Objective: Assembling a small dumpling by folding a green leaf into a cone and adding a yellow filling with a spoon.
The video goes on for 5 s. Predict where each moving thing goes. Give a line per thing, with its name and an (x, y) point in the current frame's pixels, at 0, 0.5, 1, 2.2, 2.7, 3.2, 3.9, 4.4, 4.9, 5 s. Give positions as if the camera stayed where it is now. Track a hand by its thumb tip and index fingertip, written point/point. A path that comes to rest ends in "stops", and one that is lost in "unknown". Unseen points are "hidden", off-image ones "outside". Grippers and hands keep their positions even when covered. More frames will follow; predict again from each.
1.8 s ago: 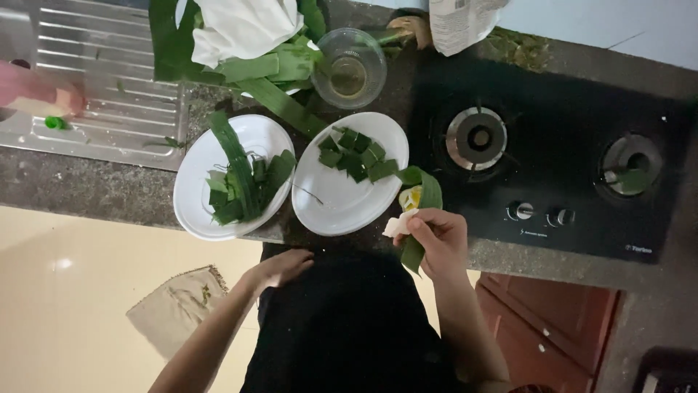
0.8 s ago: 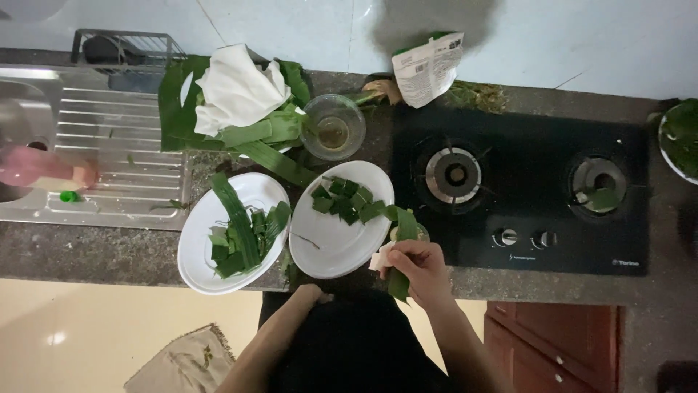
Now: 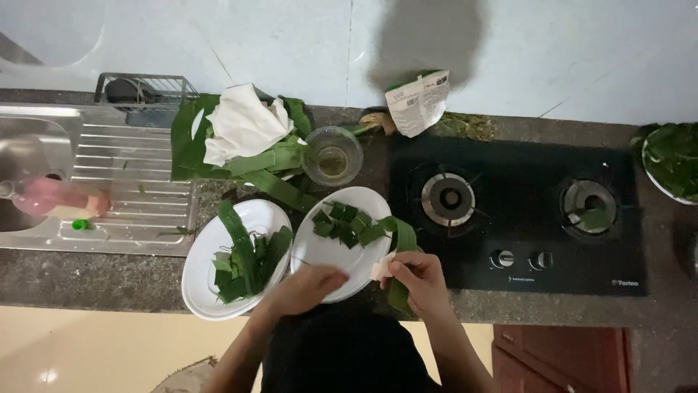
long green leaf strip: (406, 241) (413, 243) (416, 242) (423, 247) (416, 250) (411, 261) (413, 259) (415, 257) (410, 260) (408, 257)
small white dough piece: (383, 267) (387, 259) (388, 259) (389, 270) (389, 272) (387, 270) (385, 272) (383, 270) (372, 256) (376, 257)
left hand: (346, 282)/(346, 283) (384, 264)/(380, 258) (383, 255)/(382, 259) (391, 271)/(388, 270) (391, 269)/(391, 262) (385, 265)/(384, 269) (381, 271)/(379, 265) (380, 268)/(381, 268) (366, 257)/(367, 247) (368, 258)/(370, 250)
right hand: (388, 261)/(385, 266) (379, 268)/(385, 258) (385, 261)/(389, 260) (391, 267)/(390, 260) (389, 268)/(386, 265) (383, 277)/(394, 253) (379, 282)/(390, 259) (379, 279)/(390, 259) (397, 267)/(387, 251) (393, 266)/(382, 248)

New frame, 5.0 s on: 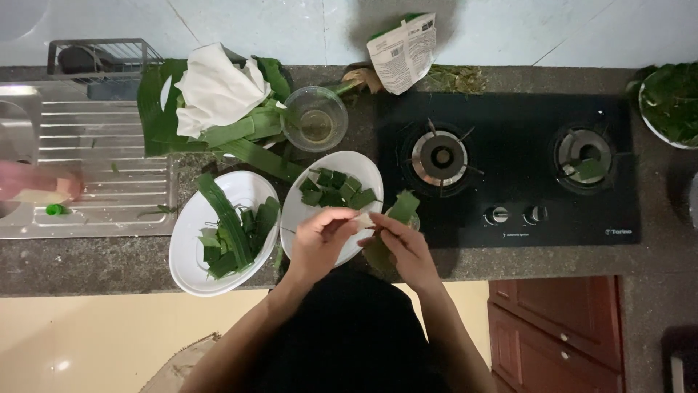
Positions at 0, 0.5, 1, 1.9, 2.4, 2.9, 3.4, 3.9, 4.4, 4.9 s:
long green leaf strip: (397, 219) (407, 213) (383, 217) stops
small white dough piece: (363, 221) (313, 189) (342, 208) (378, 237) (368, 238) (378, 240) (377, 243) (376, 245) (374, 250) (374, 251)
left hand: (355, 223)/(356, 213) (301, 191)/(302, 178) (334, 209)/(336, 196) (371, 247)/(378, 247) (366, 246)/(372, 249) (373, 243)/(368, 213) (368, 245)/(370, 223) (366, 248)/(372, 228) (368, 244)/(367, 233) (365, 241)/(366, 238)
right hand: (382, 230)/(370, 211) (395, 230)/(415, 192) (380, 230)/(370, 209) (385, 234)/(377, 206) (378, 235)/(377, 205) (387, 241)/(390, 210) (383, 235)/(382, 201) (378, 246)/(378, 208) stops

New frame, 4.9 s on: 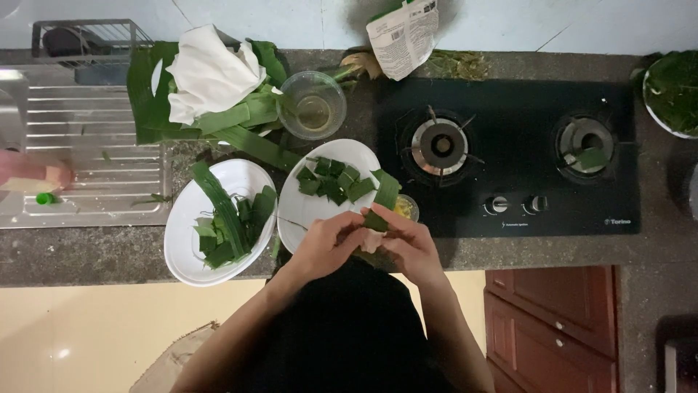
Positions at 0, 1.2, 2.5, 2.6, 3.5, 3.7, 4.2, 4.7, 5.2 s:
long green leaf strip: (382, 207) (380, 206) (375, 211) (374, 211) (374, 205) (376, 203) (461, 181) (466, 182) (472, 187)
small white dough piece: (372, 241) (368, 241) (369, 239) (370, 237) (371, 237) (377, 237) (451, 220) stops
left hand: (363, 231)/(364, 228) (362, 229)/(363, 232) (370, 249)/(365, 228) (369, 248)/(365, 227) (370, 253)/(362, 227) (372, 250)/(366, 224) (369, 237)/(374, 223) (386, 235)/(383, 216) (389, 219)/(385, 217)
right hand: (379, 238)/(374, 200) (372, 231)/(368, 201) (368, 229)/(364, 201) (371, 227)/(366, 201) (379, 225)/(370, 205) (386, 218)/(373, 199) (453, 218)/(458, 191) (458, 211)/(459, 188) (468, 217)/(464, 194)

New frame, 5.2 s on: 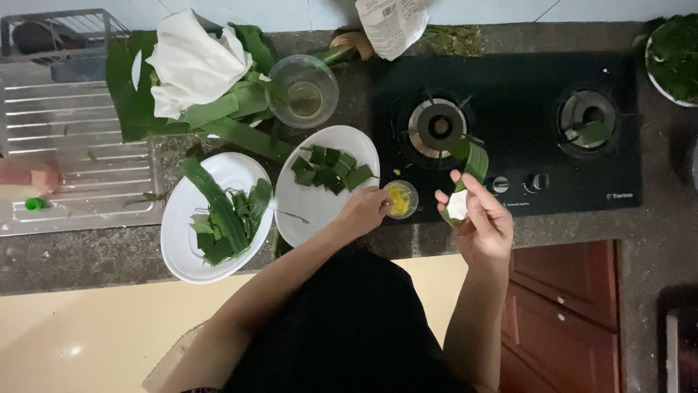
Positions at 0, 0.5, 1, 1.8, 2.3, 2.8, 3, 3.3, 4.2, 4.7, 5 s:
long green leaf strip: (476, 169) (475, 168) (485, 172) (514, 181) (514, 191) (506, 186) (508, 185) (507, 184) (503, 185) (496, 185) (483, 186)
small white dough piece: (458, 204) (458, 204) (466, 206) (459, 210) (459, 212) (453, 208) (452, 208) (454, 207) (450, 206) (444, 207) (437, 208)
small white plastic spoon: (392, 198) (389, 197) (391, 197) (388, 198) (389, 199) (384, 200) (384, 200) (384, 199) (388, 196) (395, 178) (409, 195)
left hand: (390, 205)/(386, 203) (380, 197)/(387, 194) (388, 201)/(389, 194) (370, 188)/(371, 185) (373, 191)/(376, 187) (369, 192)/(372, 188) (368, 192)/(372, 187) (367, 191)/(372, 185) (361, 185)/(367, 182) (354, 171)/(362, 167) (371, 187)/(379, 182)
right hand: (473, 200)/(467, 177) (472, 198)/(473, 171) (481, 200)/(497, 167) (475, 206)/(477, 193) (478, 205)/(478, 197) (473, 200)/(472, 195) (472, 200)/(472, 196) (472, 198)/(472, 194) (472, 198)/(472, 193) (467, 196)/(466, 191) (460, 197)/(456, 190)

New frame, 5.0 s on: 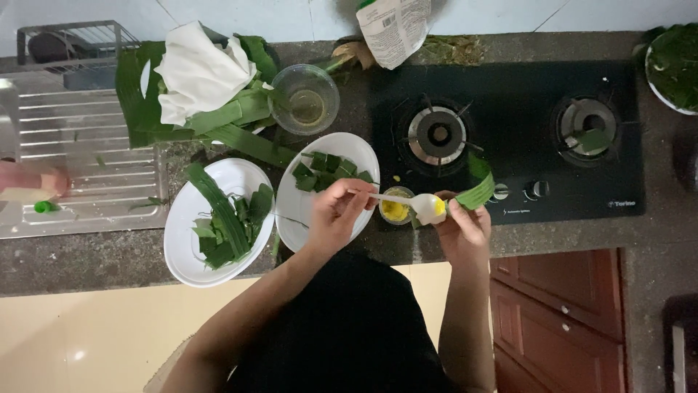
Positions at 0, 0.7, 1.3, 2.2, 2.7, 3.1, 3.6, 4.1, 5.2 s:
long green leaf strip: (478, 192) (470, 191) (468, 188) (429, 183) (405, 162) (403, 153) (429, 171) (455, 183) (452, 193)
small white dough piece: (432, 213) (434, 213) (431, 212) (408, 219) (387, 199) (386, 187) (401, 195) (418, 200) (413, 204)
small white plastic spoon: (404, 200) (411, 208) (409, 206) (393, 209) (378, 177) (373, 165) (393, 185) (413, 206) (399, 217)
left hand: (366, 192)/(374, 186) (375, 203)/(383, 201) (377, 204)/(385, 201) (380, 207)/(384, 203) (367, 174)/(371, 171) (359, 163)/(363, 158) (378, 195)/(387, 195) (387, 224)/(403, 225) (372, 233)/(393, 235)
right hand: (455, 203)/(451, 196) (459, 199)/(458, 190) (457, 198)/(452, 185) (417, 193)/(413, 190) (393, 174)/(388, 172) (394, 164)/(386, 160) (432, 173)/(423, 157) (463, 187)/(461, 166) (457, 197)/(460, 173)

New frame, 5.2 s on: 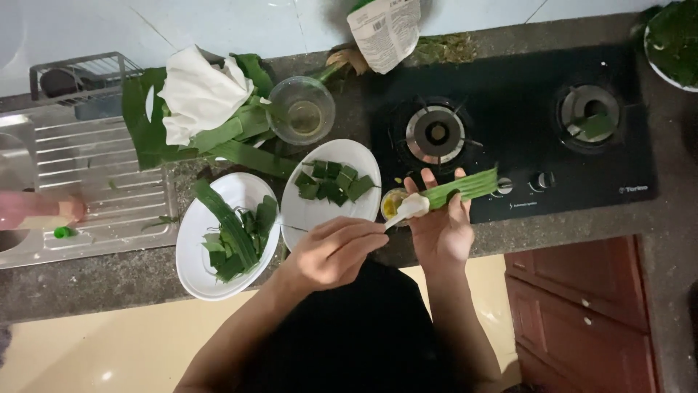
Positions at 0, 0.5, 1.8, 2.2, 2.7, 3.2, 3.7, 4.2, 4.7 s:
long green leaf strip: (453, 191) (450, 190) (457, 191) (469, 190) (472, 193) (471, 194) (470, 193) (486, 190) (477, 189)
small white dough piece: (414, 205) (411, 205) (417, 205) (432, 199) (424, 206) (426, 208) (430, 206) (445, 200) (437, 202)
small white plastic spoon: (396, 219) (397, 214) (398, 207) (389, 206) (387, 210) (389, 214) (387, 208) (378, 198) (412, 199)
left hand: (370, 238)/(391, 238) (375, 229)/(392, 228) (372, 219)/(390, 213) (373, 208)/(379, 205) (375, 217)/(381, 215) (379, 213)/(384, 212) (366, 202)/(368, 200) (349, 193)/(356, 188) (381, 207)/(389, 202)
right hand: (457, 194)/(459, 170) (453, 195)/(457, 170) (460, 194)/(462, 173) (475, 193)/(477, 172) (462, 199)/(463, 177) (464, 200)/(465, 178) (467, 199)/(469, 177) (483, 193)/(487, 172) (475, 193)/(479, 171)

